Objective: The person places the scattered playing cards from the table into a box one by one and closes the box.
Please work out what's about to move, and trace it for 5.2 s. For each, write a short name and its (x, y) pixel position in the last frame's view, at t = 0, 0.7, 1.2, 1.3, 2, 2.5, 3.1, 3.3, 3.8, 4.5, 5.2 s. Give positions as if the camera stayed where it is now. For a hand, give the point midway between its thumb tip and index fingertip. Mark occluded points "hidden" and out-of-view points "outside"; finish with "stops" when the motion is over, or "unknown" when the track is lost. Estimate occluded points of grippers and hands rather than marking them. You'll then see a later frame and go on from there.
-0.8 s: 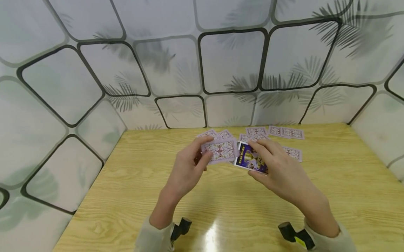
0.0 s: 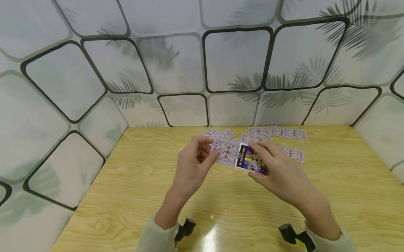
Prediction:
purple playing card box: (252, 160) (252, 159) (251, 159) (251, 159) (253, 158) (264, 153) (277, 150) (278, 151) (277, 151) (275, 153) (271, 153)
pink patterned playing card: (227, 152) (234, 153) (235, 152) (235, 152) hidden hidden hidden hidden hidden hidden hidden
pink patterned playing card: (217, 146) (217, 146) (217, 146) (217, 146) (217, 146) (217, 146) (217, 146) (219, 147) (216, 156) (214, 169) (212, 177)
left hand: (217, 148) (229, 153) (234, 155) (234, 156) (239, 160) (226, 151) (211, 153) (212, 154) (208, 161) (204, 171) (205, 180)
right hand: (250, 160) (250, 159) (249, 159) (249, 159) (252, 158) (261, 153) (275, 151) (276, 151) (274, 151) (272, 151) (268, 153)

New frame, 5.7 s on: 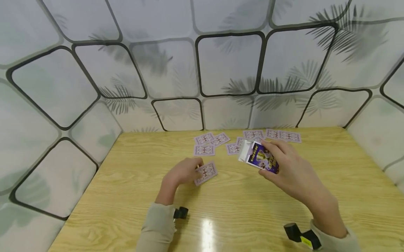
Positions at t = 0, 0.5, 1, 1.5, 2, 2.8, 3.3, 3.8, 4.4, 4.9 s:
purple playing card box: (263, 157) (259, 158) (256, 160) (255, 160) (254, 161) (251, 163) stops
pink patterned playing card: (205, 174) (205, 151) (214, 147) (218, 151) (220, 154) (221, 158) (224, 156) (229, 156) (232, 158) (234, 159)
left hand: (202, 172) (202, 153) (209, 146) (212, 149) (213, 151) (217, 150) (214, 147) (222, 154) (231, 160) (234, 163)
right hand: (260, 157) (257, 159) (253, 160) (252, 161) (251, 161) (248, 163) stops

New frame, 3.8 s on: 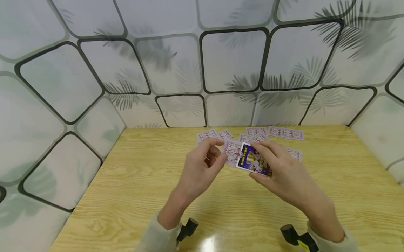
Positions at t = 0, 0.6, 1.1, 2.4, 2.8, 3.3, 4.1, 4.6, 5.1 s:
purple playing card box: (254, 159) (253, 160) (254, 160) (258, 158) (257, 158) (261, 155) (262, 154) (261, 156) (259, 157)
pink patterned playing card: (207, 145) (207, 145) (207, 145) (207, 145) (207, 145) (207, 145) (201, 151) (201, 165) (202, 170)
left hand: (225, 150) (234, 155) (237, 158) (220, 150) (206, 147) (214, 155) (202, 166) (198, 168) (199, 175)
right hand: (251, 159) (251, 160) (252, 160) (255, 157) (254, 158) (258, 156) (258, 154) (258, 156) (256, 157)

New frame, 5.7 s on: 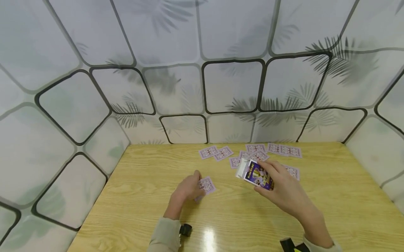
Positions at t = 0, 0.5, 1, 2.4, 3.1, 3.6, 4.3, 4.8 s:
purple playing card box: (258, 174) (256, 176) (254, 177) (249, 181) stops
pink patterned playing card: (205, 187) (208, 173) (213, 167) (222, 176) (222, 176) (230, 175) (233, 175) (236, 175)
left hand: (203, 187) (207, 171) (213, 164) (223, 169) (219, 168) (224, 168) (229, 173) (233, 177)
right hand: (255, 175) (254, 176) (252, 177) (246, 181) stops

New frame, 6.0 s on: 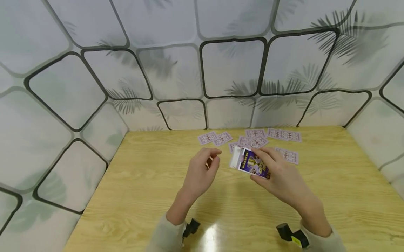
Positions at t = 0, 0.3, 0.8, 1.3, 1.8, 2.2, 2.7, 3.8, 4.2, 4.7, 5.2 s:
purple playing card box: (254, 163) (260, 161) (263, 160) (266, 160) (262, 161) (263, 164) (263, 164) (260, 165) (256, 167) stops
pink patterned playing card: (208, 138) (208, 138) (208, 138) (206, 142) (203, 156) (201, 162) (198, 167) (209, 163) (222, 163) (225, 159) (229, 163)
left hand: (220, 155) (203, 144) (202, 144) (203, 151) (197, 158) (193, 167) (192, 171) (201, 159) (212, 161) (216, 158) (221, 156)
right hand: (252, 163) (258, 161) (260, 160) (263, 160) (259, 162) (259, 163) (260, 164) (256, 165) (253, 167) stops

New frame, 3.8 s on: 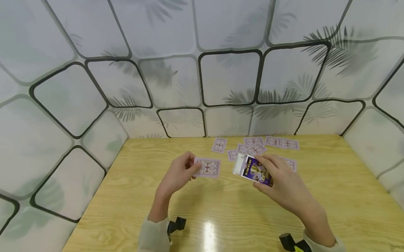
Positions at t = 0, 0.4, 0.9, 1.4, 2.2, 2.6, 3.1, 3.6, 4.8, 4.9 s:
purple playing card box: (257, 171) (253, 173) (253, 174) (252, 174) (250, 175) (248, 176) (248, 177) (247, 177) (245, 163) (244, 162)
pink patterned playing card: (206, 168) (219, 168) (222, 164) (226, 168) (230, 170) (232, 170) (232, 173) hidden hidden hidden
left hand: (199, 165) (210, 166) (213, 163) (218, 162) (223, 167) (229, 170) (231, 173) (231, 175) (236, 172) (235, 170)
right hand: (253, 171) (250, 172) (250, 173) (249, 174) (247, 175) (246, 176) (244, 177) (244, 178) (245, 164) (244, 164)

